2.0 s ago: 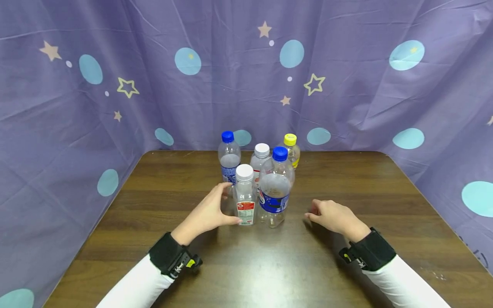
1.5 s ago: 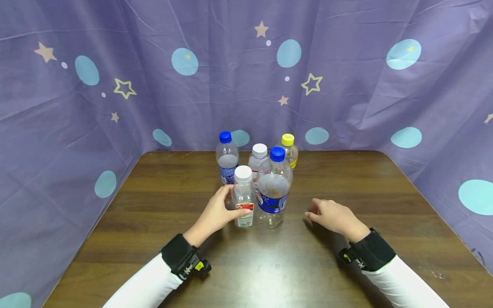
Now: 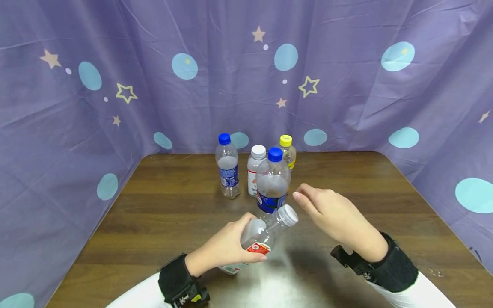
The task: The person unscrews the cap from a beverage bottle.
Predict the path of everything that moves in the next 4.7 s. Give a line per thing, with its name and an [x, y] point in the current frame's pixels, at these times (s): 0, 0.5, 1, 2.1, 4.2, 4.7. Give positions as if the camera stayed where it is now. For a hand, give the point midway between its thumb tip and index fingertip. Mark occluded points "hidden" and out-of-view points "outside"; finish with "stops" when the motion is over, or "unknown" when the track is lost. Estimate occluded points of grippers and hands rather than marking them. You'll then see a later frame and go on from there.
right hand: [302, 205] [286, 211] [288, 210] [288, 217] [291, 208] [286, 209]

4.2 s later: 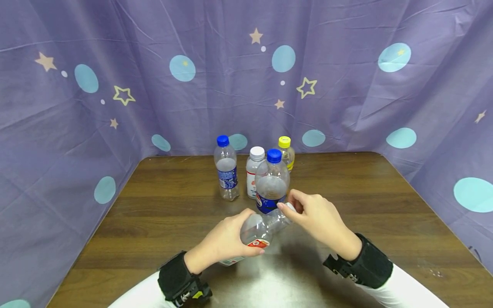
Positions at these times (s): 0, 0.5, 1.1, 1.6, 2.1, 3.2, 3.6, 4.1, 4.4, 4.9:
right hand: [291, 209] [286, 210] [293, 211] [288, 215] [293, 213] [298, 213] [296, 218] [291, 215] stops

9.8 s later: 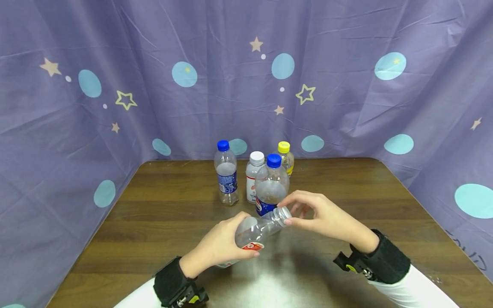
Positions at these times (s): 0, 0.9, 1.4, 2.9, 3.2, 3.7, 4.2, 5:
clear bottle with red and white label: [253, 234] [254, 235] [254, 235] [251, 237] [251, 236] [251, 235] [245, 231] [157, 155]
white bottle cap: [284, 215] [286, 216] [285, 215] [321, 211] stops
left hand: [261, 240] [262, 241] [262, 241] [259, 241] [259, 241] [259, 241] [252, 234] [164, 153]
right hand: [288, 215] [291, 218] [290, 214] [326, 210] [325, 208] [318, 197] [314, 235] [315, 235]

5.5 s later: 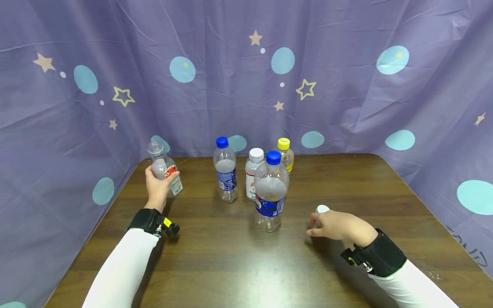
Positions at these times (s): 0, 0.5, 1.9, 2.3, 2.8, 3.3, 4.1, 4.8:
large Pepsi bottle: [270, 195] [270, 195] [270, 194] [268, 192] [264, 207] [260, 217] [262, 216] [262, 223]
blue Pepsi bottle cap: [273, 157] [273, 157] [273, 157] [277, 150] [297, 170] [294, 186] [302, 184] [301, 198]
left hand: [169, 168] [187, 150] [274, 198] [274, 197] [266, 214] [260, 224] [263, 223] [263, 232]
right hand: [315, 233] [314, 231] [314, 232] [313, 232] [312, 230] [308, 212] [305, 186] [306, 200]

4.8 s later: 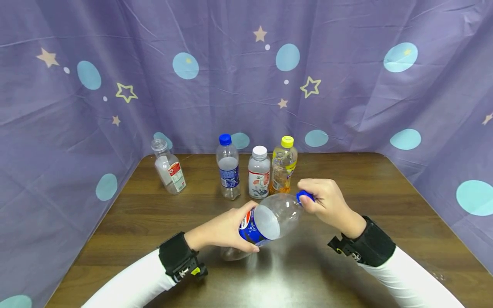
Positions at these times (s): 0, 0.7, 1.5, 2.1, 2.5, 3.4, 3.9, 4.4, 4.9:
large Pepsi bottle: [265, 222] [264, 213] [264, 221] [265, 213] [263, 212] [266, 228] [264, 214] [265, 223] [264, 224]
blue Pepsi bottle cap: [305, 198] [304, 183] [305, 197] [303, 182] [299, 178] [302, 195] [301, 180] [304, 192] [301, 194]
left hand: [266, 230] [263, 221] [264, 229] [264, 220] [263, 219] [268, 235] [264, 220] [267, 231] [265, 232]
right hand: [310, 199] [304, 185] [309, 197] [305, 182] [302, 180] [306, 193] [298, 183] [301, 194] [299, 194]

